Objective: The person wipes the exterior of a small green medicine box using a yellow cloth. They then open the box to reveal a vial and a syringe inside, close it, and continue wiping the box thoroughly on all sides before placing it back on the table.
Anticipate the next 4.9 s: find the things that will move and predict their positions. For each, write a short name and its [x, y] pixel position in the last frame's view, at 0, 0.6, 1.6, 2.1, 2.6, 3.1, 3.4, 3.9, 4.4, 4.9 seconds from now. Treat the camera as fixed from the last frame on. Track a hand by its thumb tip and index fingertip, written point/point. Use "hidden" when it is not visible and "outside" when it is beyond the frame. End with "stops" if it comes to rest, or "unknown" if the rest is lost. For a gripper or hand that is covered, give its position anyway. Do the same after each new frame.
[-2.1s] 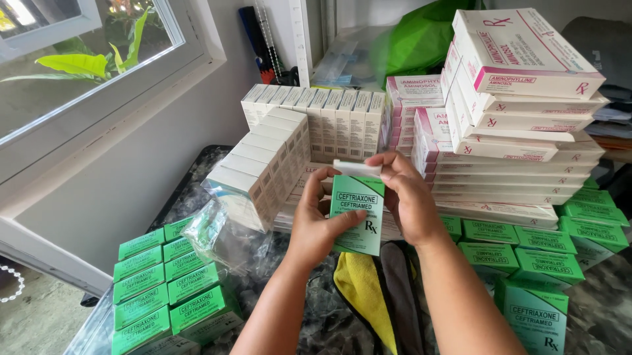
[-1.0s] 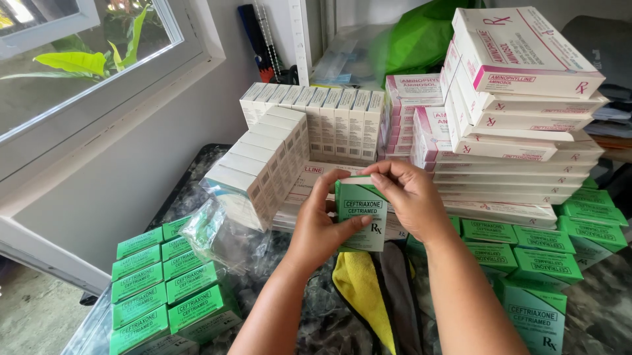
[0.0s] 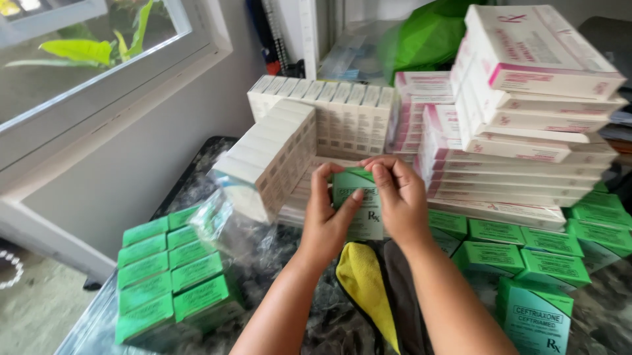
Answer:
green Ceftriaxone medicine box: [357, 203] [334, 266] [158, 342] outside stops
plastic-wrapped pack of white boxes: [267, 160] [267, 160] [267, 160] [267, 160] [308, 174] [332, 168] [321, 155] [329, 149] [326, 141] [326, 141]
left hand: [360, 193]/[341, 172] [324, 284]/[303, 246] outside/[129, 351] outside [300, 315]/[246, 277] [348, 248]/[308, 190] [350, 242]/[320, 191] [356, 230]/[324, 187] [350, 238]/[342, 208] [439, 265]/[451, 233]
right hand: [376, 167]/[367, 169] [337, 276]/[336, 262] outside [190, 269]/[174, 250] [340, 217]/[329, 201] [343, 206]/[392, 165] [342, 185]/[368, 144] [367, 162]/[379, 118] [393, 165]/[436, 114] [465, 229]/[464, 220]

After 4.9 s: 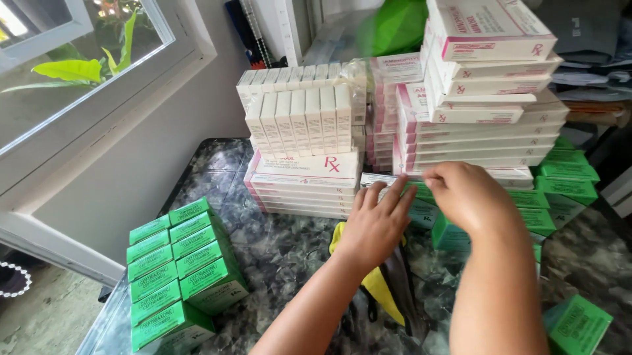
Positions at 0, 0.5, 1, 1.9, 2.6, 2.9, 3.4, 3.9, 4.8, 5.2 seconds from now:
green Ceftriaxone medicine box: [423, 205] [422, 188] [321, 161] [311, 157] [313, 157] [319, 156] [313, 153] [321, 161] [308, 158] [305, 175]
yellow and gray cloth: [380, 281] [380, 281] [365, 269] [317, 154] [328, 158] [331, 159] [337, 153] [342, 165] [328, 155] [318, 159]
left hand: [407, 219]/[414, 187] [424, 210]/[415, 177] [324, 164]/[300, 145] [317, 162]/[306, 135] [318, 171]/[298, 140] [292, 149]/[316, 142] [313, 155]/[294, 127] [296, 148]/[298, 129] [276, 157]/[294, 125] [273, 143]/[288, 120]
right hand: [428, 182]/[429, 176] [432, 164]/[437, 153] [349, 257]/[351, 225] [299, 140]/[305, 129] [313, 136]/[328, 121] [331, 133]/[339, 123] [326, 144]/[342, 117] [343, 140]/[345, 137] [301, 199]/[316, 118] [295, 189]/[294, 147]

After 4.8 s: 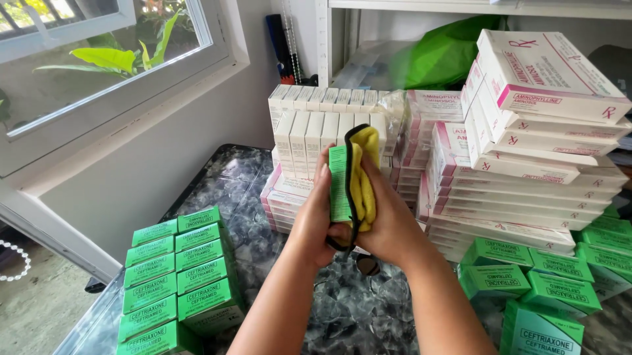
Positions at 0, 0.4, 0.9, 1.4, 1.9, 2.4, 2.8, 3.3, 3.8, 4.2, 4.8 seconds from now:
green Ceftriaxone medicine box: [342, 183] [336, 200] [338, 197] [317, 171] [305, 181] [315, 177] [307, 180] [320, 182] [334, 167] [357, 183] [368, 184]
yellow and gray cloth: [362, 182] [351, 186] [356, 192] [341, 193] [341, 179] [361, 190] [359, 196] [360, 209] [371, 238] [378, 241] [377, 225]
left hand: [314, 180]/[340, 149] [315, 165]/[333, 142] [313, 167]/[328, 145] [306, 168]/[337, 167] [295, 170]/[336, 170] [303, 162]/[302, 168] [291, 164]/[293, 162] [298, 170]/[302, 164] [320, 174]/[295, 135] [357, 209]/[334, 140] [333, 210]/[352, 168]
right hand: [331, 228]/[364, 145] [328, 217]/[337, 173] [336, 236]/[339, 190] [329, 219]/[325, 187] [320, 213]/[325, 171] [349, 206]/[348, 180] [349, 211]/[346, 183] [366, 201]/[366, 181] [362, 186]/[364, 165] [380, 184]/[374, 170] [377, 205]/[387, 152]

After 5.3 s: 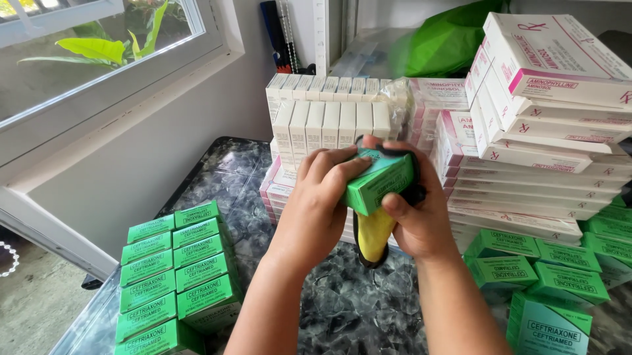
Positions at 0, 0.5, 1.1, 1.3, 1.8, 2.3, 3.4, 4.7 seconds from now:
green Ceftriaxone medicine box: [377, 180] [355, 193] [338, 191] [342, 197] [344, 209] [355, 219] [373, 228] [370, 226]
yellow and gray cloth: [376, 227] [387, 223] [389, 205] [383, 189] [374, 191] [378, 205] [387, 212] [382, 217]
left hand: [340, 200]/[365, 158] [352, 201]/[372, 177] [355, 225]/[316, 143] [360, 223]/[334, 150] [318, 174]/[358, 148] [358, 198]/[368, 156] [401, 285]/[370, 146] [393, 280]/[345, 141]
right hand: [389, 202]/[389, 142] [361, 229]/[370, 153] [412, 163]/[406, 151] [437, 169]/[407, 134] [369, 187]/[364, 165] [375, 182]/[377, 171] [374, 190]/[368, 164] [373, 198]/[364, 165]

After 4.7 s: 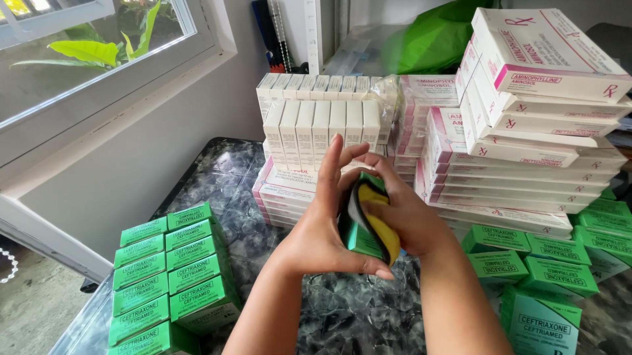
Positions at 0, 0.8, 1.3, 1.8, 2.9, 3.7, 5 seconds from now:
green Ceftriaxone medicine box: [361, 225] [302, 193] [306, 196] [322, 174] [351, 176] [359, 179] [373, 181]
yellow and gray cloth: [374, 215] [320, 226] [338, 231] [366, 234] [376, 209] [377, 208] [379, 228]
left hand: [385, 278]/[333, 141] [278, 160]/[302, 163] [274, 157]/[297, 163] [293, 154]/[317, 148] [346, 175]/[337, 160] [304, 182]/[330, 149] [336, 181]/[358, 155]
right hand: [365, 196]/[356, 164] [302, 225]/[313, 160] [319, 230]/[309, 180] [354, 212]/[351, 170] [356, 193]/[361, 166] [373, 169]/[371, 160] [367, 199]/[397, 134]

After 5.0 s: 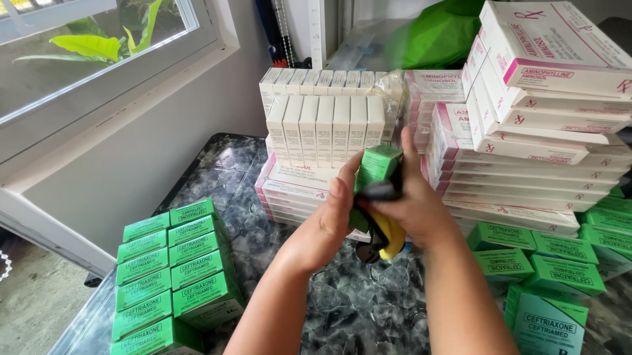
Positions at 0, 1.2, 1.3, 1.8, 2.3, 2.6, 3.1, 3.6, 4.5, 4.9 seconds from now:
green Ceftriaxone medicine box: [375, 177] [365, 177] [362, 182] [350, 187] [355, 189] [351, 185] [359, 185] [381, 174] [374, 183] [367, 188]
yellow and gray cloth: [381, 225] [373, 229] [373, 238] [377, 243] [395, 243] [380, 248] [399, 244] [397, 209] [402, 204] [387, 178]
left hand: [338, 178]/[361, 151] [307, 163]/[349, 155] [312, 163]/[349, 154] [336, 174]/[337, 152] [343, 177]/[341, 169] [341, 173]/[342, 158] [344, 177]/[346, 158] [364, 189]/[361, 150] [366, 204]/[363, 166] [364, 204]/[367, 166]
right hand: [369, 196]/[401, 130] [349, 186]/[378, 124] [345, 227]/[390, 124] [356, 243]/[351, 152] [367, 246]/[352, 159] [345, 237]/[347, 152] [375, 236]/[375, 152] [371, 188]/[384, 136] [413, 161]/[417, 163] [388, 163]/[399, 160]

